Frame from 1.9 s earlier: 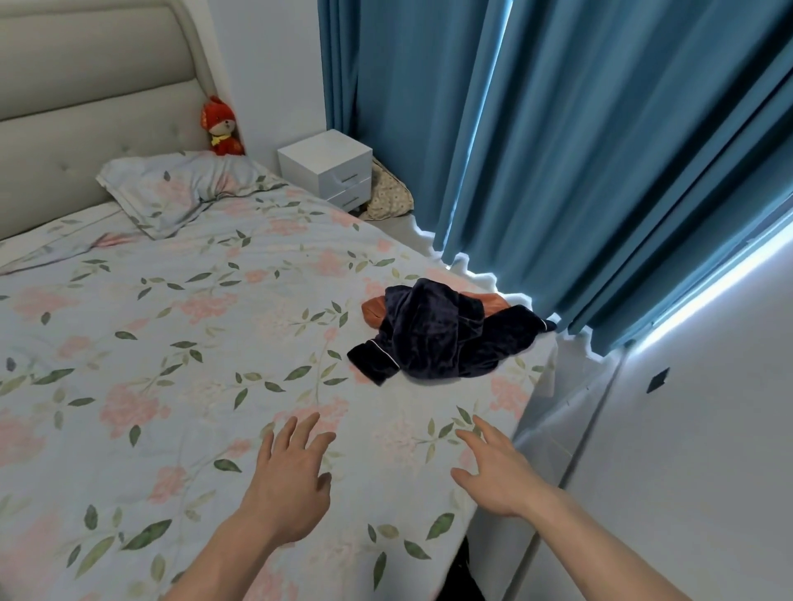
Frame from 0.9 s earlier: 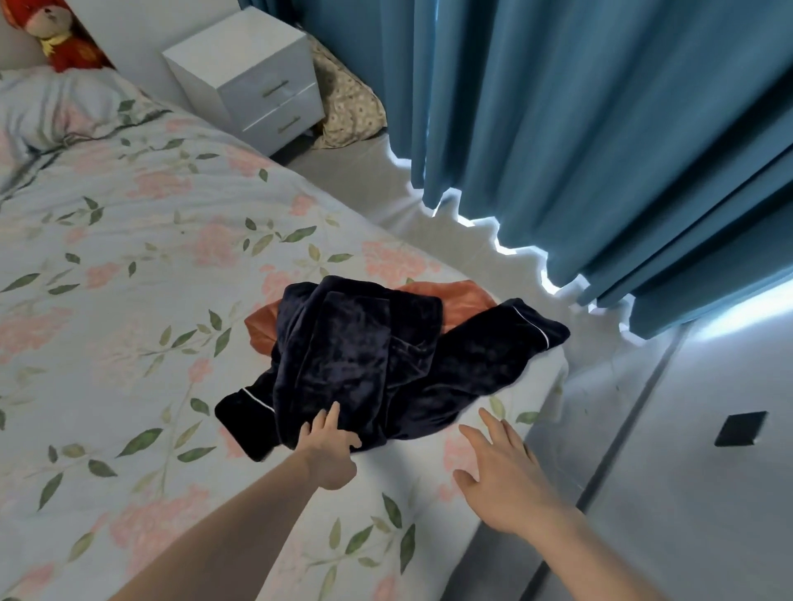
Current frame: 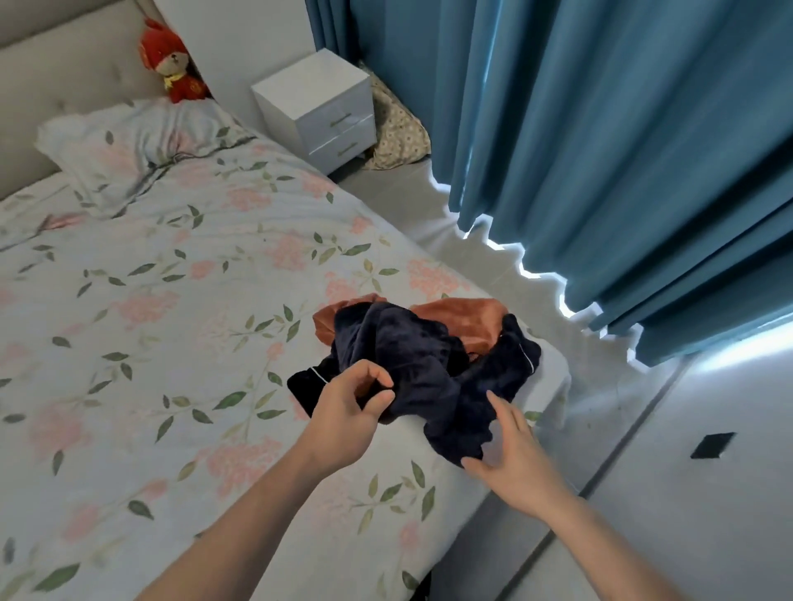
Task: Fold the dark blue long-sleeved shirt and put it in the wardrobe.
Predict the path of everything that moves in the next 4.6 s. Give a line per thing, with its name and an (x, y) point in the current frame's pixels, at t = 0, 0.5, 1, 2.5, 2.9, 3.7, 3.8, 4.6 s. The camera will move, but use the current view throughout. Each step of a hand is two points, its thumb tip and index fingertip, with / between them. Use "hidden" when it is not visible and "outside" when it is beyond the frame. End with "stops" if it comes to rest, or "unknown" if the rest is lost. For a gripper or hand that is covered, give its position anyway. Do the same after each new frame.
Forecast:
dark blue long-sleeved shirt: (415, 372) (351, 518) (263, 528) outside outside outside outside outside
left hand: (387, 390)/(388, 389) (243, 477)/(244, 455) outside outside outside unknown
right hand: (459, 457)/(488, 388) (368, 489)/(365, 454) outside/(187, 581) outside outside outside outside unknown

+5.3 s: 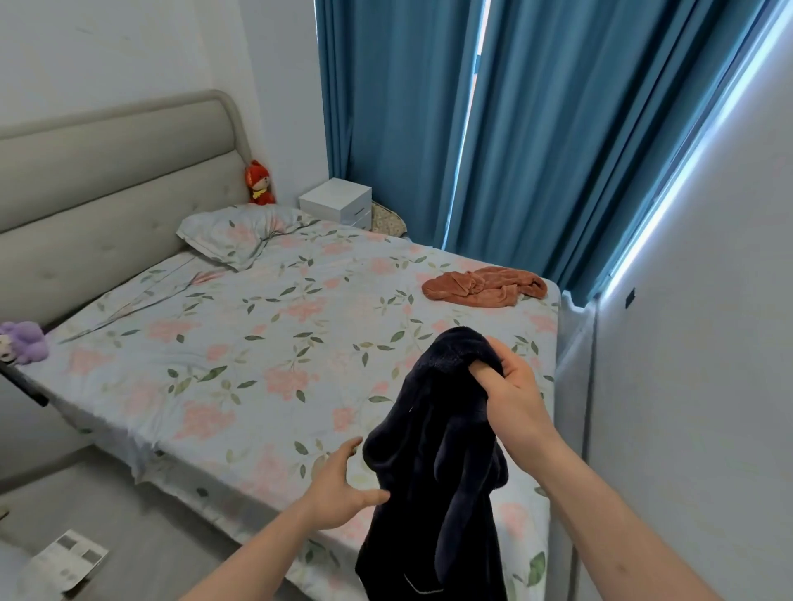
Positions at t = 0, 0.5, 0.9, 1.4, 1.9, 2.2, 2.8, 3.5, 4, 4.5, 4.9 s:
dark blue long-sleeved shirt: (436, 471) (435, 473) (404, 457) (428, 501) (405, 480) (369, 436) (300, 371) (361, 387) (369, 422) (365, 438) (365, 427)
left hand: (393, 496)/(364, 441) (345, 378)/(356, 377) (332, 370)/(327, 375) (292, 452)/(275, 458) (270, 445)/(268, 455) (264, 385)/(253, 396) (246, 320)/(217, 315) (332, 350)/(329, 339) (288, 457)/(280, 454) (271, 462)/(267, 446) (359, 478)/(368, 439)
right hand: (468, 358)/(449, 348) (564, 396)/(548, 386) (558, 408)/(553, 424) (554, 431)/(548, 434) (526, 421)/(517, 419) (497, 401)/(489, 414) (444, 371)/(438, 387) (427, 371)/(440, 367) (409, 506)/(417, 512) (403, 548)/(432, 546) (455, 460)/(499, 476)

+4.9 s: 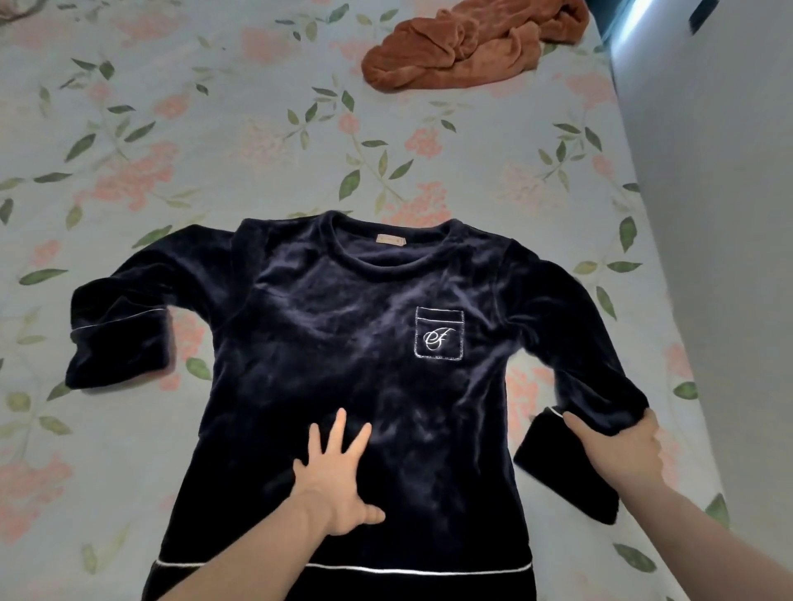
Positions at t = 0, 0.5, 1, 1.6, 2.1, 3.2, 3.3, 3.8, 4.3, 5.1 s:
dark blue long-sleeved shirt: (357, 403) (364, 384) (342, 402) (339, 391) (335, 393) (350, 416) (349, 415) (357, 401) (359, 370) (367, 366)
left hand: (382, 510)/(369, 417) (368, 526)/(379, 420) (344, 513)/(369, 424) (147, 383)/(136, 363) (92, 342)/(84, 338) (352, 583)/(363, 534) (348, 541)/(360, 507) (318, 375)/(324, 363) (300, 263)/(276, 245) (320, 278)/(283, 244)
right hand: (561, 413)/(645, 411) (562, 408)/(557, 403) (419, 501)/(427, 426) (375, 468)/(403, 399) (367, 482)/(404, 412) (418, 523)/(420, 466) (419, 503)/(424, 465) (428, 417)/(433, 398) (437, 276)/(483, 254) (426, 290)/(464, 270)

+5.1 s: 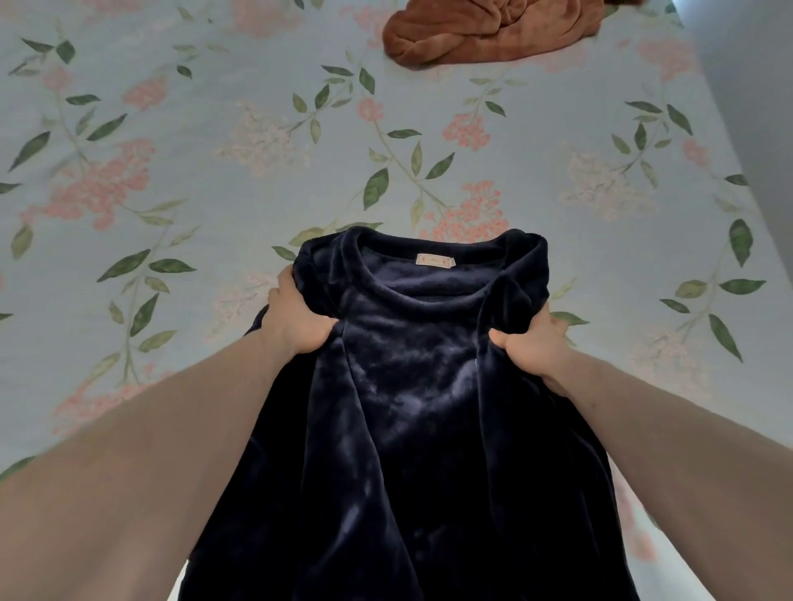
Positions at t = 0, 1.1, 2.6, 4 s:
dark blue long-sleeved shirt: (415, 434) (408, 582) (416, 535) outside
left hand: (347, 314)/(296, 269) (222, 583)/(259, 503) (383, 538)/(309, 415) outside
right hand: (487, 327)/(532, 296) (595, 581)/(545, 504) (439, 523)/(530, 458) outside

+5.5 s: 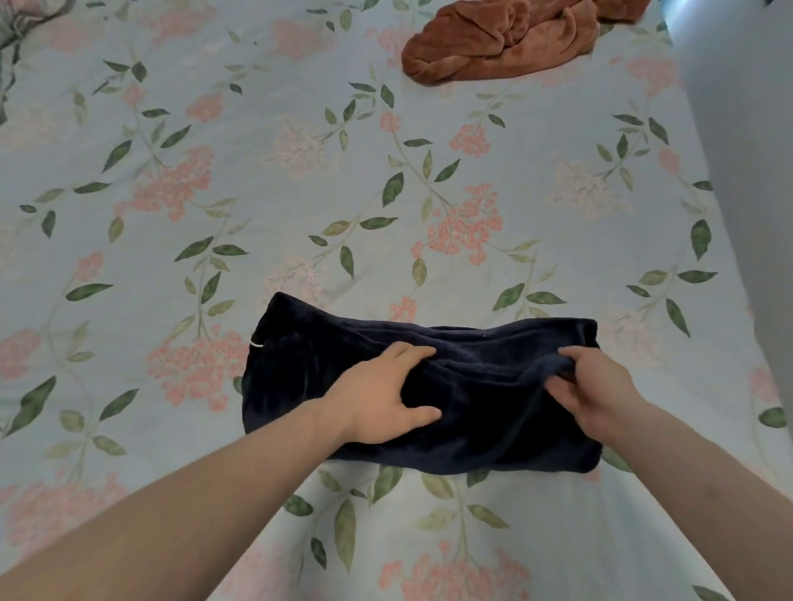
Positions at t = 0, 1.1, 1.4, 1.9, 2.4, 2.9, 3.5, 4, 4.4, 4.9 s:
dark blue long-sleeved shirt: (421, 394) (415, 370) (416, 372) (419, 374) (423, 376) (428, 378) (336, 360) (320, 364) stops
left hand: (437, 408)/(434, 353) (430, 364)/(414, 319) (430, 366)/(415, 316) (424, 371)/(415, 319) (434, 359)/(420, 313) (481, 383)/(471, 354) (327, 298)/(355, 311) (283, 348)/(279, 336) (274, 325)/(269, 324) (279, 333)/(256, 314)
right hand: (556, 353)/(552, 350) (494, 365)/(505, 329) (495, 365)/(504, 328) (495, 363)/(502, 330) (539, 368)/(584, 348) (545, 377)/(537, 372) (335, 353)/(384, 291) (310, 364)/(289, 341) (321, 341)/(348, 305) (319, 351)/(362, 300)

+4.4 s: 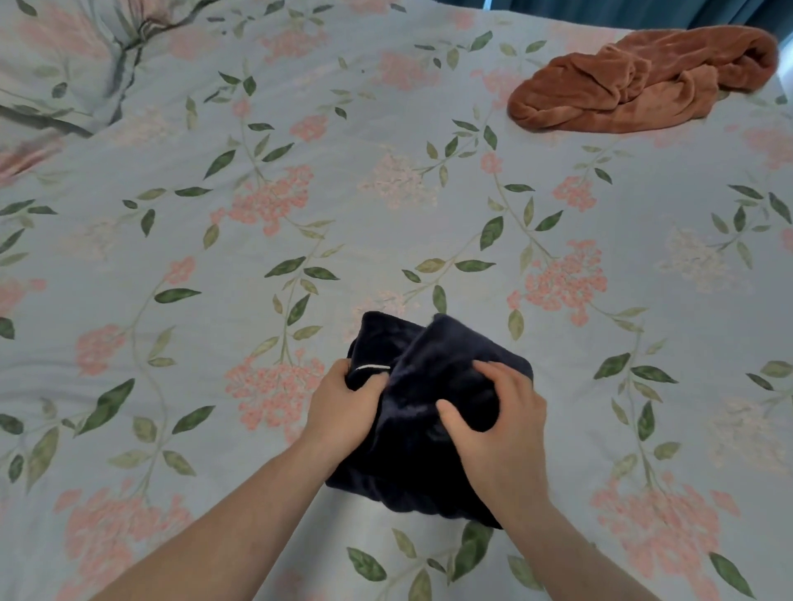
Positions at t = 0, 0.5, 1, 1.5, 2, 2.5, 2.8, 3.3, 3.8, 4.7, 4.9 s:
dark blue long-sleeved shirt: (428, 419) (421, 413) (417, 406) (422, 416) outside hidden hidden hidden hidden hidden hidden
left hand: (383, 370)/(375, 366) (379, 375)/(348, 347) (377, 374)/(350, 348) (390, 375)/(352, 343) outside/(336, 598) unknown
right hand: (443, 400)/(473, 364) (426, 405)/(474, 354) (431, 396)/(466, 356) (466, 387)/(501, 360) outside/(613, 574) unknown

